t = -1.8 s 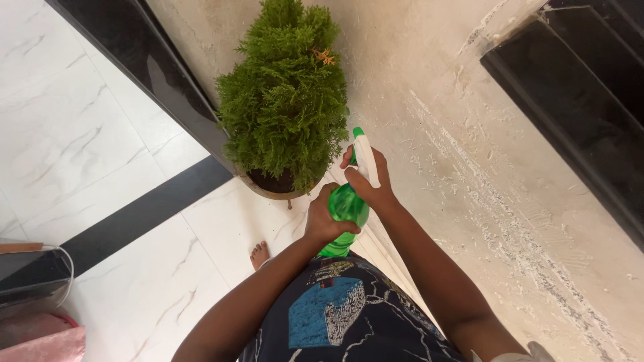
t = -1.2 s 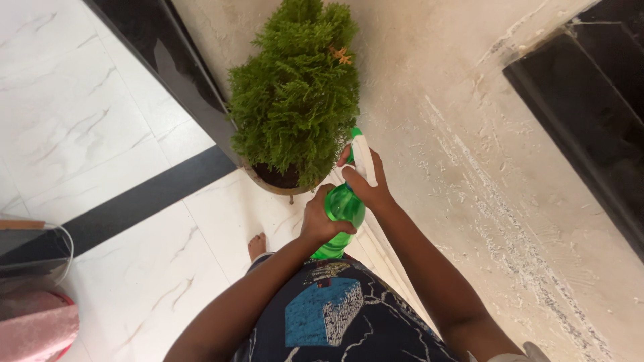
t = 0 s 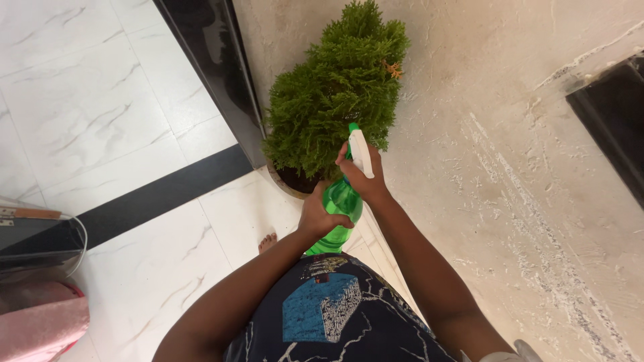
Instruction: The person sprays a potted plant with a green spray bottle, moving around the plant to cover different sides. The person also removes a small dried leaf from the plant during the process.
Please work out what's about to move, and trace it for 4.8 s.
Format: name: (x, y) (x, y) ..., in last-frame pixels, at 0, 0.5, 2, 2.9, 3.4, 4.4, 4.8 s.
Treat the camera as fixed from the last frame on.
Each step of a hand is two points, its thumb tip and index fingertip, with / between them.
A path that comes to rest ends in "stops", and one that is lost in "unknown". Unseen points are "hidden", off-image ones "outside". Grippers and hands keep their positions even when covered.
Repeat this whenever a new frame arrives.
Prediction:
left hand: (350, 224)/(333, 184) (354, 223)/(339, 183) (357, 220)/(342, 182) stops
right hand: (342, 162)/(342, 154) (347, 159)/(346, 153) (354, 165)/(352, 134) (355, 164)/(352, 144) (358, 165)/(355, 148) (360, 167)/(358, 155) (358, 165)/(358, 158)

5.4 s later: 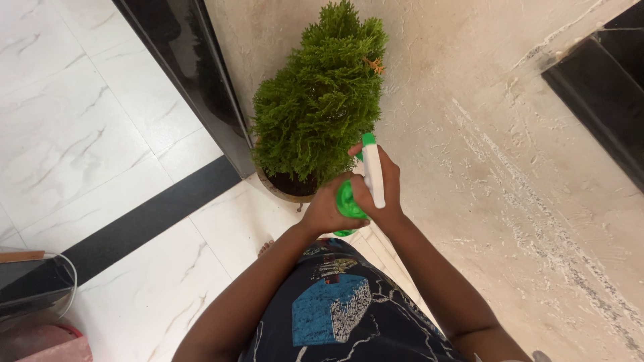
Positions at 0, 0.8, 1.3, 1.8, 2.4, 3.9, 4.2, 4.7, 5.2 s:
green spray bottle: (351, 197) (358, 196) (354, 198) (353, 198) (353, 198) (349, 213) (348, 214) (345, 212) (334, 209)
left hand: (366, 224)/(357, 175) (375, 204)/(368, 177) (368, 213)/(368, 188) (368, 210)/(368, 191) (367, 210)/(366, 190) (362, 229)/(360, 204) (362, 232)/(362, 210) (361, 232)/(357, 207) (348, 228)/(348, 197)
right hand: (361, 176)/(354, 151) (335, 164)/(326, 140) (343, 170)/(340, 145) (341, 168)/(340, 150) (340, 167)/(341, 152) (342, 192)/(343, 182) (345, 194)/(347, 183) (344, 194)/(337, 162) (326, 201)/(321, 151)

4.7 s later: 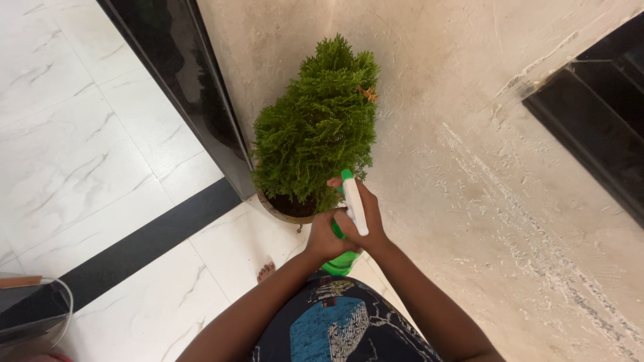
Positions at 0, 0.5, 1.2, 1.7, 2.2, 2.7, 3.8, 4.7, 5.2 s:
green spray bottle: (343, 229) (332, 226) (310, 225) (297, 227) (275, 219) (240, 209) (203, 207) stops
left hand: (359, 249)/(354, 224) (346, 245)/(345, 215) (325, 242)/(324, 225) (312, 245)/(312, 227) (290, 244)/(293, 218) (251, 241)/(260, 209) (207, 231)/(225, 213) (203, 221)/(220, 211) (203, 221)/(220, 211)
right hand: (342, 212)/(334, 181) (324, 219)/(319, 171) (298, 211)/(301, 199) (286, 211)/(290, 203) (260, 210)/(263, 177) (236, 200)/(241, 174) (201, 182)/(208, 166) (207, 180)/(214, 171) (211, 181)/(219, 176)

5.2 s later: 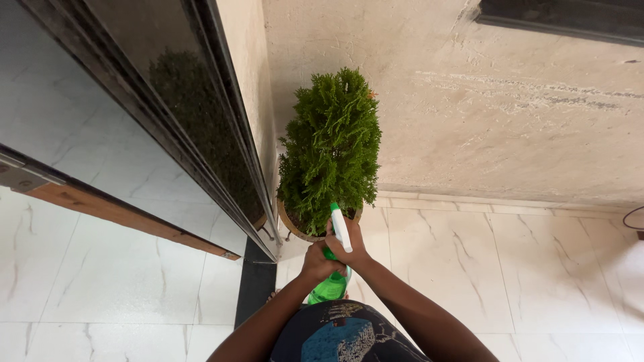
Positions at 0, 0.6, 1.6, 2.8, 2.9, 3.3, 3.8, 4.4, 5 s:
left hand: (342, 271)/(342, 254) (347, 259)/(347, 249) (344, 275)/(339, 250) (343, 266)/(344, 261) (342, 269)/(342, 265) (348, 261)/(347, 235) (349, 241)/(349, 224) (347, 235)/(348, 224) (345, 241)/(346, 232)
right hand: (330, 237)/(329, 229) (322, 244)/(327, 202) (328, 243)/(327, 214) (330, 241)/(331, 229) (330, 241)/(332, 230) (331, 233)/(333, 226) (335, 219)/(335, 206) (333, 222)/(330, 201) (332, 226)/(330, 206)

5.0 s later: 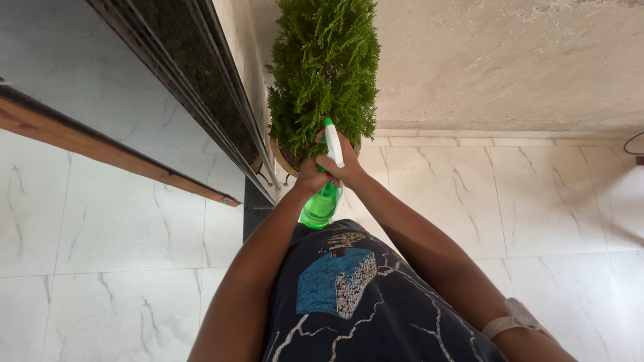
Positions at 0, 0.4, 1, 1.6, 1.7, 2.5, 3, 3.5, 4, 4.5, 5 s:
green spray bottle: (326, 181) (325, 180) (328, 180) (328, 182) (328, 182) (329, 185) (329, 190) (336, 179) (335, 168) (339, 152) (343, 152)
left hand: (338, 178)/(339, 169) (338, 178)/(340, 163) (339, 176)/(342, 166) (340, 176)/(342, 169) (340, 176)/(343, 169) (342, 186)/(338, 166) (344, 179)/(343, 163) (320, 201)/(318, 183) (319, 195)/(315, 173) (322, 180)/(317, 155) (324, 187)/(317, 159)
right hand: (321, 160)/(320, 139) (321, 162)/(320, 138) (319, 163)/(319, 138) (320, 159)/(322, 144) (319, 159)/(322, 146) (320, 166)/(323, 153) (320, 167)/(324, 156) (331, 161)/(333, 148) (335, 150)/(337, 135) (330, 138)/(333, 126) (338, 136)/(342, 124)

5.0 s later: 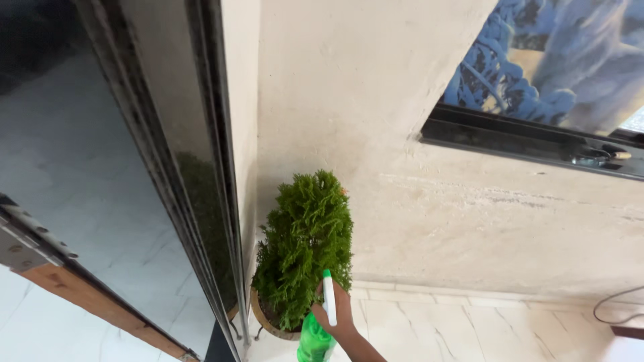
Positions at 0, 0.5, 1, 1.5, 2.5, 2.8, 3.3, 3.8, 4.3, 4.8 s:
green spray bottle: (320, 324) (322, 327) (310, 335) (312, 350) (309, 358) (311, 361) outside (306, 355) (295, 332) (297, 331)
left hand: outside/(293, 329) outside/(296, 314) outside/(306, 314) outside/(313, 341) outside/(309, 349) outside/(313, 355) outside/(311, 356) outside/(306, 333) (306, 352)/(305, 324) (302, 340)/(308, 319)
right hand: (317, 307)/(320, 295) (324, 310)/(327, 299) (312, 316)/(315, 289) (304, 318)/(307, 301) (306, 325)/(308, 320) (312, 332)/(311, 315) (311, 342)/(315, 304) (303, 331)/(302, 311) (289, 306)/(294, 274) (288, 293)/(293, 276)

